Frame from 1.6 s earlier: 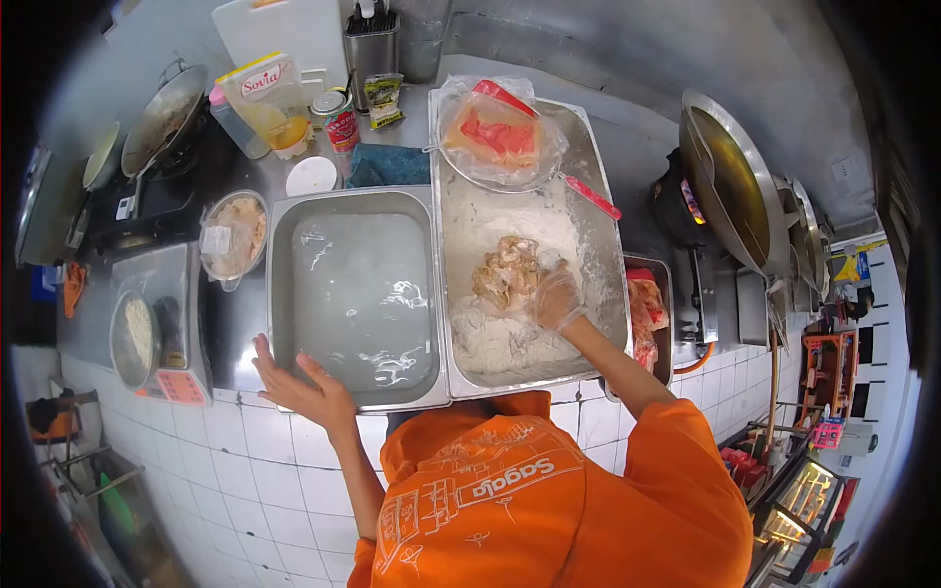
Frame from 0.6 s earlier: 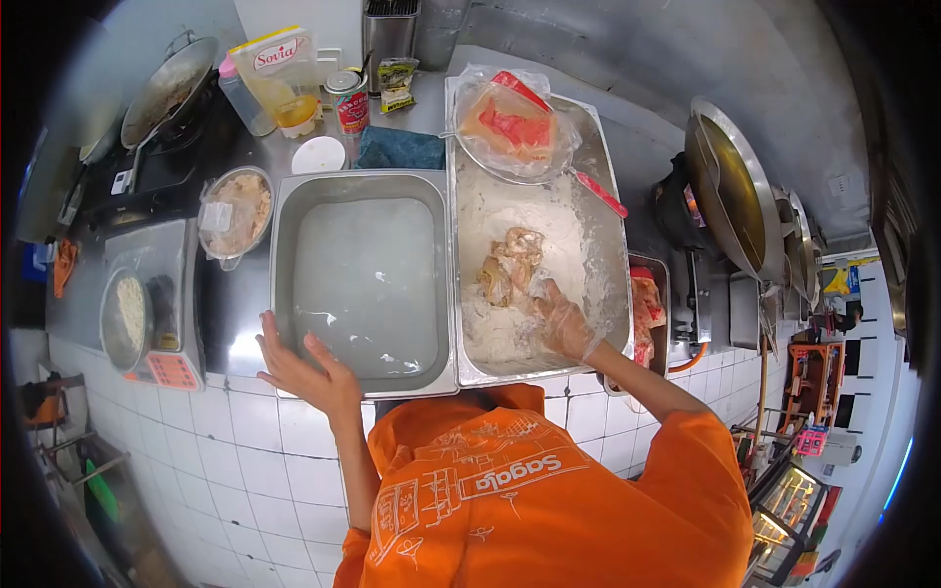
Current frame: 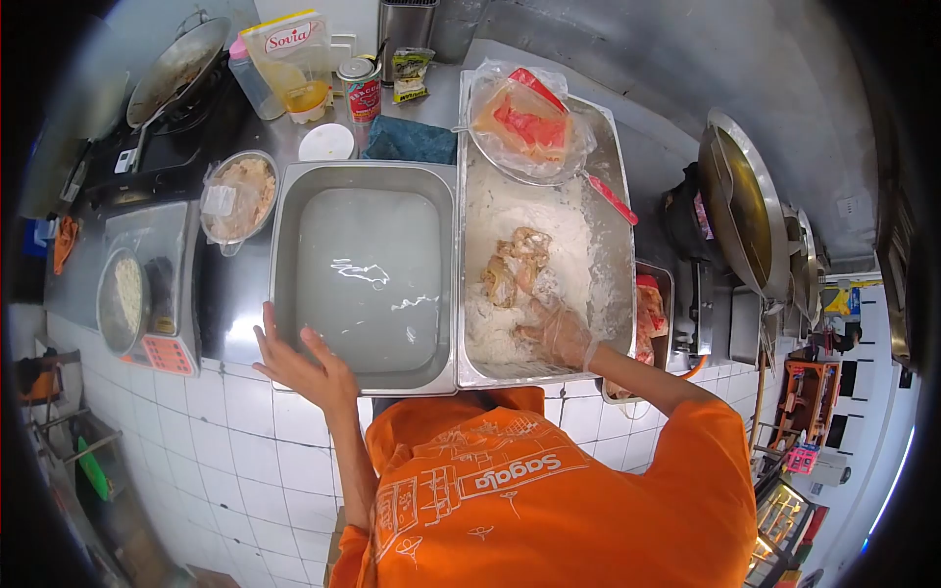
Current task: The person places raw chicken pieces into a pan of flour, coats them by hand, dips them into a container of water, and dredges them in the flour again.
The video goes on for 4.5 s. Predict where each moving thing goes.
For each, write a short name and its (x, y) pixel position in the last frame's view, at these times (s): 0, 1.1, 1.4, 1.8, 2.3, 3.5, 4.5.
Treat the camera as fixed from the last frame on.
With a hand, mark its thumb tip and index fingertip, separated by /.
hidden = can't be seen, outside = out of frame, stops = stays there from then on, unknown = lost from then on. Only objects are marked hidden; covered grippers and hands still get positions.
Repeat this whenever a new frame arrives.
large raw chicken piece: hidden hidden (537, 292) (590, 281) (591, 272) (342, 271) (320, 270)
left hand: (305, 328)/(270, 308) (306, 325)/(275, 304) (307, 325)/(275, 303) (307, 326)/(277, 301) (303, 332)/(274, 307) (247, 371)/(224, 348) (253, 365)/(232, 341)
right hand: (536, 340)/(519, 334) (537, 300)/(532, 279) (527, 299)/(523, 272) (579, 284)/(580, 268) (582, 272)/(581, 254) (363, 298)/(353, 281) (332, 272)/(343, 252)

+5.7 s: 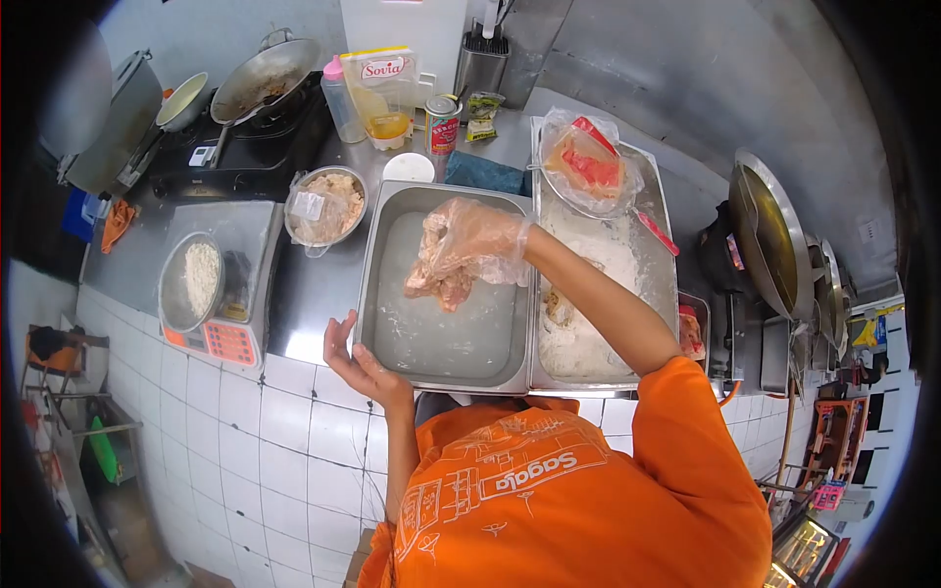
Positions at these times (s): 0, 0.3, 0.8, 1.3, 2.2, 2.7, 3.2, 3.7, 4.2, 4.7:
large raw chicken piece: (440, 270) (462, 269) (637, 303) (626, 285) stops
raw chicken piece: hidden hidden hidden hidden (549, 318) (582, 340) (594, 344) (591, 338) (598, 337) (616, 302)
right hand: (432, 277)/(439, 257) (470, 271)/(468, 254) (638, 319)/(631, 308) (628, 359)/(630, 344) (536, 317)/(537, 301) (593, 343)/(580, 323) (602, 348)/(607, 329) (588, 346)/(593, 316) (609, 338)/(609, 312) (623, 294)/(630, 277)

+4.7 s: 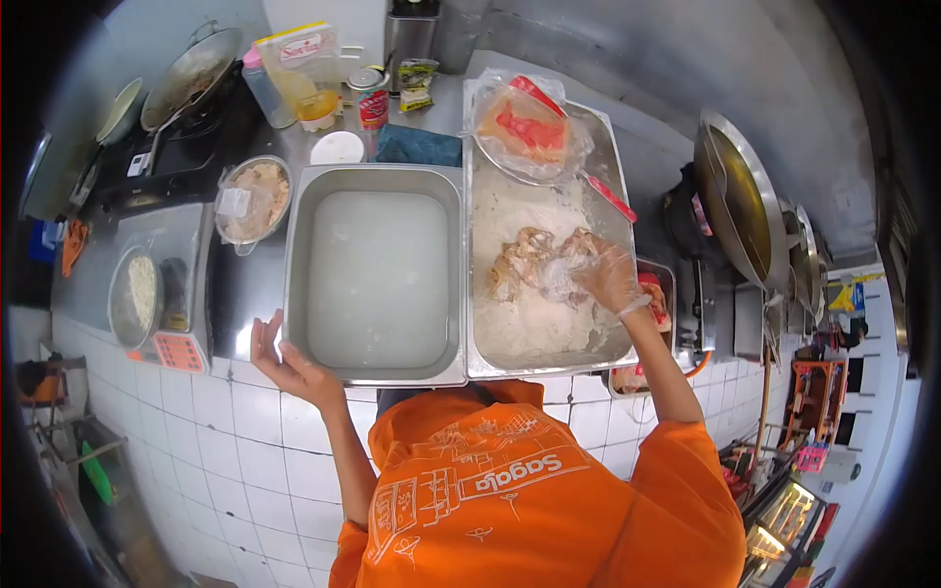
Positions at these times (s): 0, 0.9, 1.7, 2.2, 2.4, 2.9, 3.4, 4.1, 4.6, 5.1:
raw chicken piece: (565, 276) (376, 265) (356, 227) (354, 236) (380, 234) (543, 304) (551, 309) stops
raw chicken piece: hidden hidden hidden hidden hidden hidden (496, 303) (534, 296) (535, 287) (548, 211)
right hand: (571, 268)/(579, 248) (366, 274)/(363, 269) (342, 237)/(345, 215) (346, 236)/(349, 215) (386, 235)/(391, 211) (557, 286)/(549, 266) (486, 316)/(480, 302) (547, 297)/(543, 278) (543, 284)/(543, 265) (547, 213)/(546, 193)

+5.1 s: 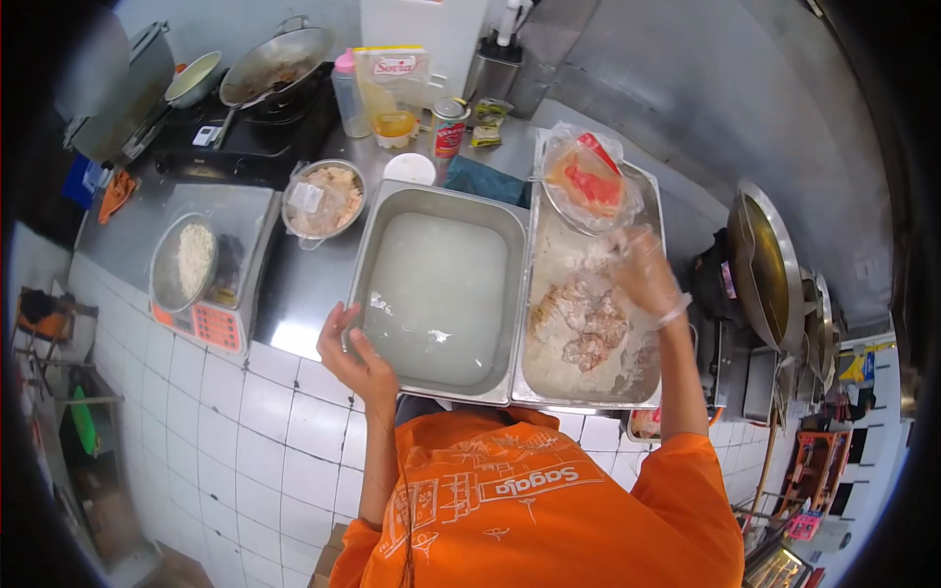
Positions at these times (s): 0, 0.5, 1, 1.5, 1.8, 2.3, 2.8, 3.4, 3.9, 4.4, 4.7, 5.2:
raw chicken piece: (600, 260) (438, 258) (442, 251) (454, 248) (462, 258) (582, 299) (546, 364) (546, 364) (546, 364) (546, 364) (546, 364) (538, 361)
left hand: (357, 328)/(340, 307) (354, 331)/(339, 307) (356, 328)/(342, 305) (359, 329)/(343, 303) (361, 327)/(343, 303) (369, 335)/(341, 316) (537, 349)/(526, 324) (524, 347)/(510, 326) (525, 346)/(510, 326) (531, 346)/(517, 325) (535, 345)/(524, 324) (538, 347)/(528, 325)
right hand: (606, 261)/(607, 244) (435, 264)/(434, 246) (437, 247)/(433, 221) (445, 249)/(454, 235) (459, 254)/(464, 236) (624, 313)/(613, 282) (593, 289)/(590, 261) (540, 306)/(516, 286) (527, 383)/(513, 375) (603, 345)/(582, 334) (610, 375)/(608, 364) (524, 388)/(517, 378)

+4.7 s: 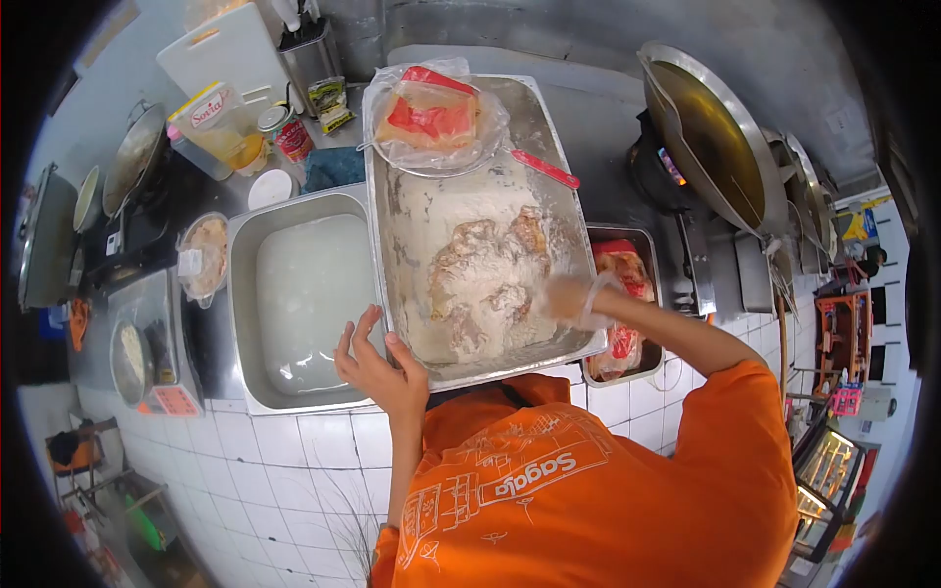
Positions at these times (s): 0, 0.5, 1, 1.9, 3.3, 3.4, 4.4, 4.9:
raw chicken piece: (463, 328) (452, 329) (441, 330) (430, 327) hidden hidden hidden hidden
right hand: (540, 322)/(538, 309) (442, 366)/(437, 355) (435, 363)/(425, 341) (422, 353)/(415, 333) (446, 308)/(430, 307) (469, 265)/(461, 252) (449, 225)/(458, 212) (458, 345)/(469, 318)

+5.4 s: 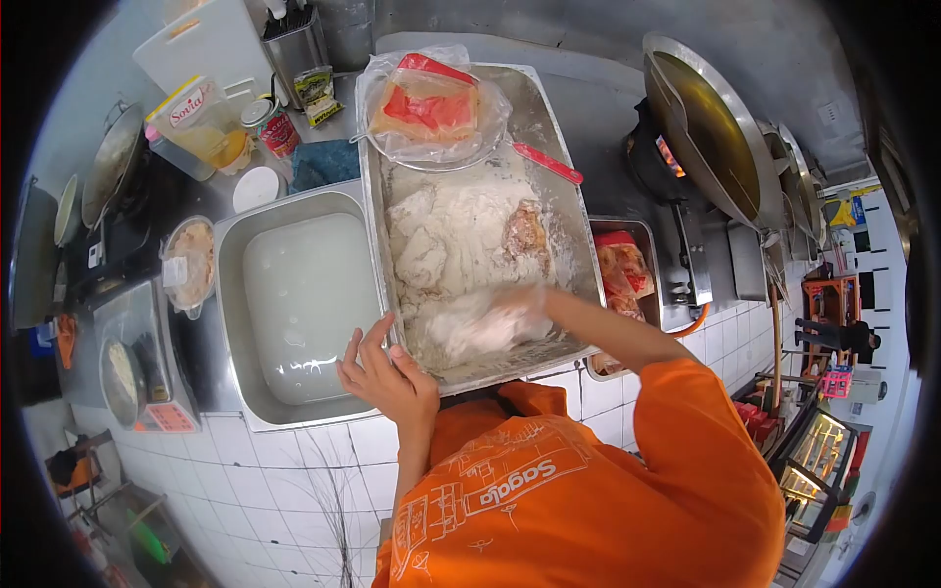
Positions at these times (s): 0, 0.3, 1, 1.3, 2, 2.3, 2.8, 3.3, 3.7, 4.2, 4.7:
large raw chicken piece: (525, 235) (525, 235) (490, 279) (476, 293) hidden hidden hidden hidden hidden hidden hidden
right hand: (468, 335)/(444, 320) (528, 214)/(528, 194) (489, 266)/(487, 256) (489, 211)/(484, 208) (464, 327)/(460, 319) (502, 256)/(489, 236) (493, 263)/(483, 236) (442, 348)/(444, 324) (483, 282)/(481, 291) (518, 323)/(532, 315) (429, 362)/(422, 350)

